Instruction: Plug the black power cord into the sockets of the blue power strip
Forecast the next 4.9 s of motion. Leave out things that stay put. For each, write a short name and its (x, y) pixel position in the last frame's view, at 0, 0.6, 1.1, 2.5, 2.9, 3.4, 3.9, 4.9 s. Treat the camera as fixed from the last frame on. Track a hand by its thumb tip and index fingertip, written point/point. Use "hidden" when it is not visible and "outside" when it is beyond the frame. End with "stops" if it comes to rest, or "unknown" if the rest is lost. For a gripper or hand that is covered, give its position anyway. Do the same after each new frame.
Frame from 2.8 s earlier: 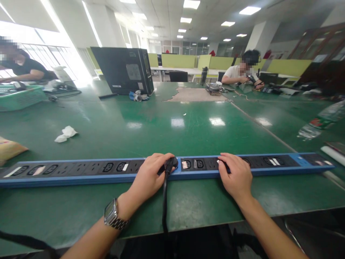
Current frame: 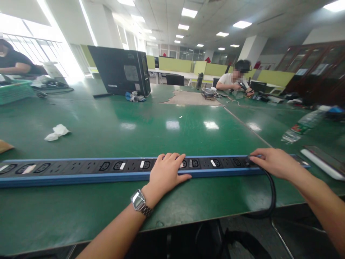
black power cord with plug: (252, 160) (192, 165) (127, 167) (213, 161) (211, 161) (208, 162) (239, 152) (184, 168)
left hand: (190, 176)/(186, 156) (185, 167)/(188, 153) (131, 170)/(133, 159) (186, 168)/(185, 152) (185, 169)/(183, 159) (185, 169)/(183, 159) (186, 169)/(183, 159) (181, 170)/(185, 158)
right hand: (250, 158)/(250, 158) (201, 164)/(198, 156) (220, 161)/(219, 160) (210, 158)/(208, 158) (209, 158)/(207, 160) (207, 160)/(206, 160) (239, 151)/(236, 150) (194, 173)/(190, 154)

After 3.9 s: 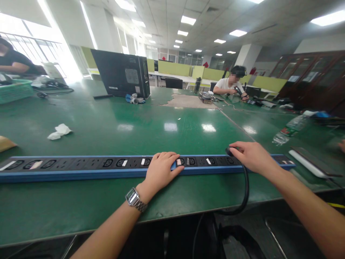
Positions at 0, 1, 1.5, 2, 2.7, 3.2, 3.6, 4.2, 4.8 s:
black power cord with plug: (231, 151) (182, 164) (127, 162) (160, 158) (170, 160) (170, 160) (200, 166) (206, 158) (205, 157)
left hand: (183, 166)/(181, 156) (179, 165)/(183, 155) (134, 165)/(133, 156) (163, 162)/(162, 153) (173, 163)/(172, 155) (172, 164)/(172, 157) (190, 173)/(193, 156) (179, 169)/(178, 156) (178, 169)/(178, 157)
right hand: (232, 149)/(229, 149) (191, 167)/(187, 151) (205, 160)/(205, 157) (207, 160)/(205, 156) (207, 160)/(205, 156) (207, 159)/(205, 156) (199, 165)/(197, 160) (202, 158)/(203, 160) (203, 157)/(205, 162)

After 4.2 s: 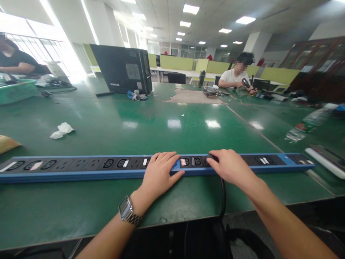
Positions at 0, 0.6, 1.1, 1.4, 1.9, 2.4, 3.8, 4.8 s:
black power cord with plug: (212, 158) (211, 158) (210, 158) (209, 157) (252, 157) (254, 145) (127, 165) (189, 160)
left hand: (183, 170)/(181, 157) (182, 171)/(181, 157) (182, 171)/(181, 157) (182, 171)/(181, 157) (182, 170)/(181, 157) (186, 171)/(181, 156) (135, 165)/(135, 155) (192, 164)/(193, 151)
right hand: (208, 158)/(209, 160) (209, 157)/(211, 162) (207, 157)/(210, 159) (207, 156)/(209, 157) (251, 156)/(253, 155) (246, 146)/(248, 147) (214, 160)/(212, 155) (215, 153)/(208, 151)

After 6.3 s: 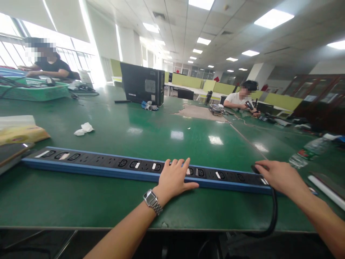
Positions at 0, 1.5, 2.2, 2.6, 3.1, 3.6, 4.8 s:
black power cord with plug: (257, 169) (178, 168) (215, 170) (221, 166) (251, 177) (142, 159) (178, 170)
left hand: (199, 185)/(191, 160) (182, 172)/(180, 164) (191, 178)/(187, 164) (192, 178)/(187, 165) (191, 178)/(187, 165) (155, 164)/(151, 152) (182, 172)/(182, 164)
right hand: (251, 167)/(250, 167) (224, 175)/(223, 169) (211, 169)/(212, 174) (218, 164)/(220, 167) (249, 175)/(248, 177) (220, 165)/(219, 160) (222, 172)/(218, 168)

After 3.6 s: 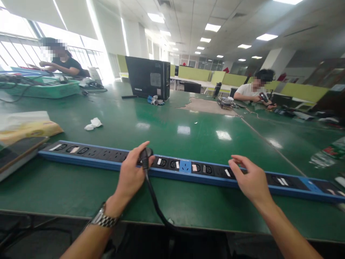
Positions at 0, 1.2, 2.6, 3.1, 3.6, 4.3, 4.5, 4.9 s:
black power cord with plug: (146, 156) (184, 167) (223, 169) (222, 169) (274, 176) (196, 177) (145, 161) (148, 160)
left hand: (159, 161)/(155, 148) (188, 169)/(188, 161) (195, 180)/(195, 161) (195, 179)/(195, 161) (195, 180)/(195, 161) (201, 169)/(201, 157) (160, 157)/(155, 152) (159, 163)/(160, 154)
right hand: (230, 164)/(229, 158) (232, 171)/(228, 166) (220, 166)/(222, 167) (218, 169)/(219, 167) (269, 174)/(270, 173) (226, 165)/(219, 152) (232, 168)/(231, 166) (234, 173)/(230, 170)

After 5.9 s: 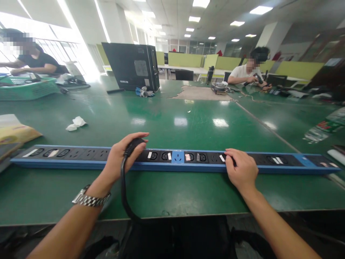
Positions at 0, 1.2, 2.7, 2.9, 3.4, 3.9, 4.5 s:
black power cord with plug: (135, 145) (208, 154) (265, 156) (263, 147) (133, 154) (136, 154) (177, 154)
left hand: (153, 147)/(154, 137) (206, 160)/(205, 142) (201, 167)/(196, 149) (209, 168)/(205, 145) (136, 157)/(139, 146) (135, 159)/(142, 149) (176, 157)/(182, 149)
right hand: (229, 156)/(225, 154) (209, 160)/(209, 154) (266, 159)/(263, 152) (256, 154)/(256, 147) (231, 155)/(230, 150) stops

